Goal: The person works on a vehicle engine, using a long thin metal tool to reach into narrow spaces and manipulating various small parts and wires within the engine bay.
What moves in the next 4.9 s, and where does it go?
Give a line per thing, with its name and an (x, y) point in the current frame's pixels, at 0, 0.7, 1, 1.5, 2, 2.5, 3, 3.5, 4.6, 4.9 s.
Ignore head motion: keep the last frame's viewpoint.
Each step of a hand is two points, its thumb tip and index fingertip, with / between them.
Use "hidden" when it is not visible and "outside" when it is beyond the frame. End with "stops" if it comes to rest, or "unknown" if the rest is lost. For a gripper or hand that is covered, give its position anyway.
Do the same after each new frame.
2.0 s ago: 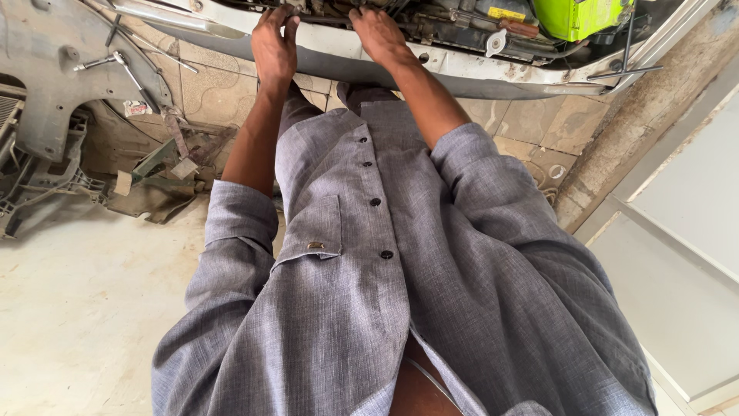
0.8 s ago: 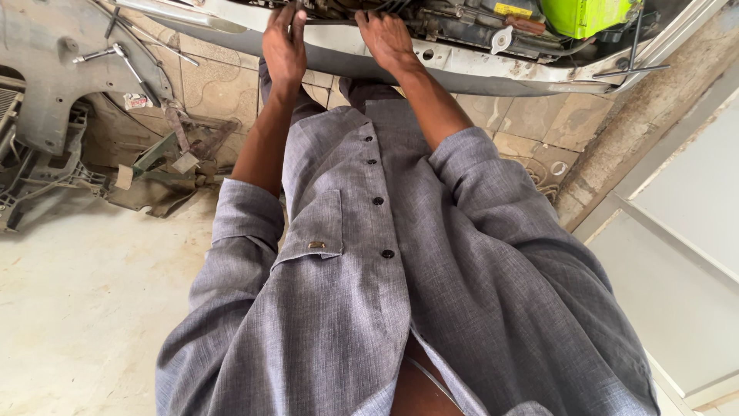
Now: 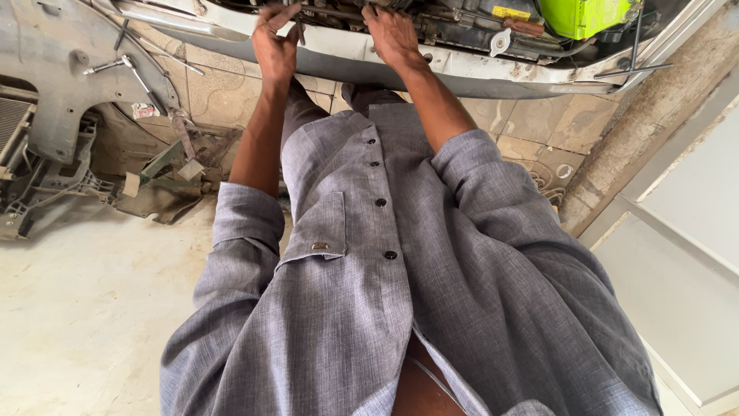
left hand: (297, 23)/(297, 2) (293, 14)/outside (301, 2)/outside (289, 15)/outside (299, 6)/outside (305, 15)/(294, 12) (289, 12)/(293, 3) (292, 2)/(278, 7) (292, 11)/(292, 5) (297, 0)/(284, 7)
right hand: (372, 22)/(369, 7) (373, 23)/(374, 9) (375, 20)/(376, 9) (380, 20)/(375, 7) (382, 24)/(375, 9) (381, 23)/(376, 10) (381, 23)/(377, 7) (382, 23)/(378, 9) (380, 25)/(381, 15) (381, 26)/(382, 17)

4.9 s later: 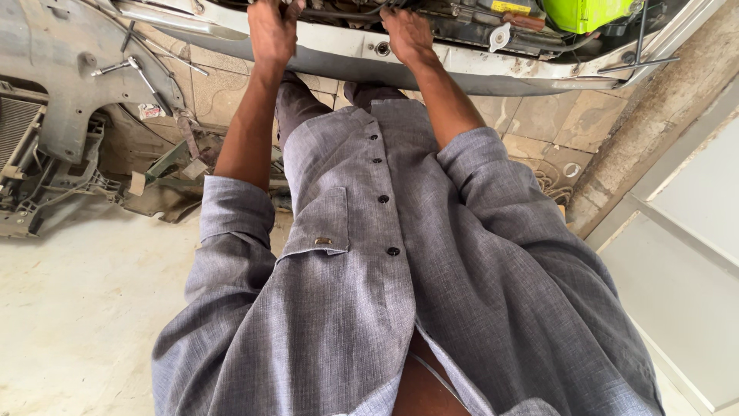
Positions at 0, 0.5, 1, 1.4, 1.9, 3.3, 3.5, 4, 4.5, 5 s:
left hand: outside/(289, 5) (297, 5)/outside (292, 5)/outside (303, 3)/(292, 10) (309, 7)/outside (298, 2)/outside (292, 10)/outside (306, 3)/outside (303, 8)/outside (312, 10)/outside

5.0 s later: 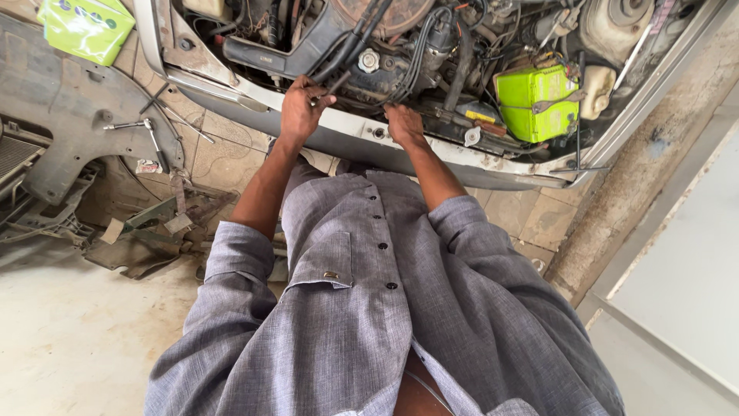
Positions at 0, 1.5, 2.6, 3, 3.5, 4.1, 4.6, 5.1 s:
long dark metal T-handle socket wrench: (352, 104) (349, 110) (344, 163) (419, 232) (439, 258) (555, 248) (602, 230) (595, 202)
left hand: (333, 100)/(328, 84) (328, 106)/(330, 95) (345, 171)/(343, 174) (402, 253)/(402, 246) (420, 293)/(423, 279) (539, 293)/(542, 283) (560, 229)/(555, 216) (563, 200)/(562, 169)
right hand: (389, 115)/(387, 109) (389, 116)/(385, 108) (397, 172)/(395, 164) (414, 214)/(417, 208) (438, 231)/(439, 223) (561, 269)/(570, 262) (618, 253)/(627, 247) (628, 227)/(637, 221)

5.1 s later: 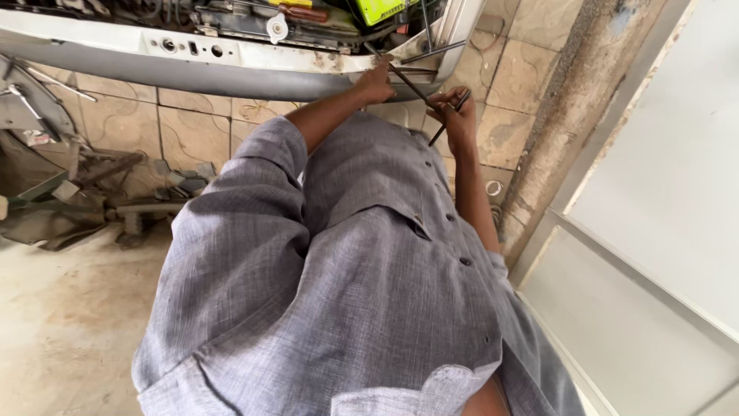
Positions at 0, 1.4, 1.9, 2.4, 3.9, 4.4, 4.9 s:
long dark metal T-handle socket wrench: (416, 89) (391, 23) (385, 14) (396, 9) (407, 8) stops
left hand: (393, 96)/(390, 61) (377, 14)/(362, 8) (380, 7)/(366, 8) outside/(387, 0) (405, 6)/(403, 13) outside/(400, 3) outside
right hand: (442, 107)/(446, 97) (424, 29)/(417, 1) (420, 32)/(418, 17) (428, 15)/outside (443, 6)/outside (443, 10)/outside outside

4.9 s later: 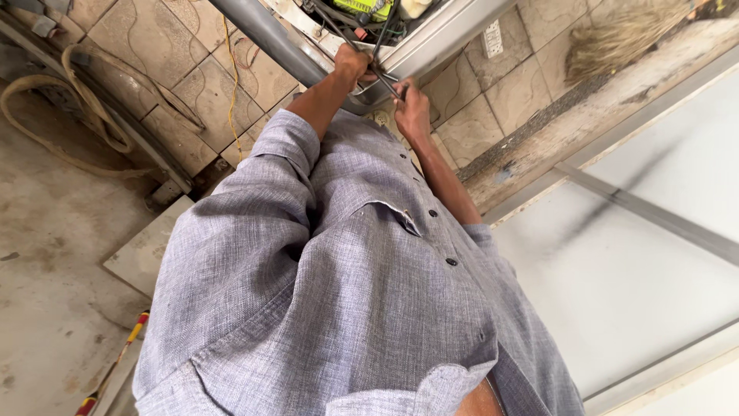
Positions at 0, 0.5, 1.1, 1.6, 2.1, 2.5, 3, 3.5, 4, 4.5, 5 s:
long dark metal T-handle socket wrench: (374, 69) (370, 71) (372, 70) (371, 76) (381, 87) (383, 90) (382, 93) (386, 92) (383, 89) (380, 93) (375, 87)
right hand: (400, 97)/(400, 90) (394, 104)/(405, 91) (394, 102)/(400, 94) (409, 116)/(399, 90) (402, 124)/(406, 115) (422, 123)/(419, 119) (408, 124)/(414, 120) (407, 124)/(428, 110) (424, 125)/(417, 126) (404, 122)/(424, 111) (409, 126)/(416, 117)

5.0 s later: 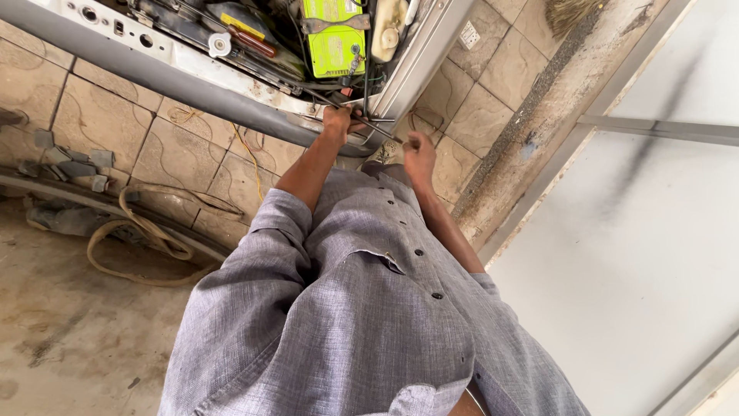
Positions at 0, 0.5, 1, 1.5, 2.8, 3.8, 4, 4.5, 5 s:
long dark metal T-handle socket wrench: (363, 120) (363, 126) (366, 130) (383, 126) (378, 125) (352, 106) (319, 83) (217, 127) (181, 218)
left hand: (350, 104)/(353, 106) (348, 108)/(354, 112) (358, 116)/(363, 120) (379, 109)/(383, 110) (350, 86)/(347, 83) (338, 90)/(346, 88) (315, 71)/(313, 75) (187, 110)/(192, 114) (190, 209)/(188, 220)
right hand: (403, 141)/(407, 132) (390, 153)/(390, 144) (394, 161)/(395, 156) (385, 167)/(392, 173) (396, 161)/(398, 143) (390, 126)/(387, 116) (400, 116)/(402, 109) (402, 125)/(401, 125) (411, 144)/(407, 142)

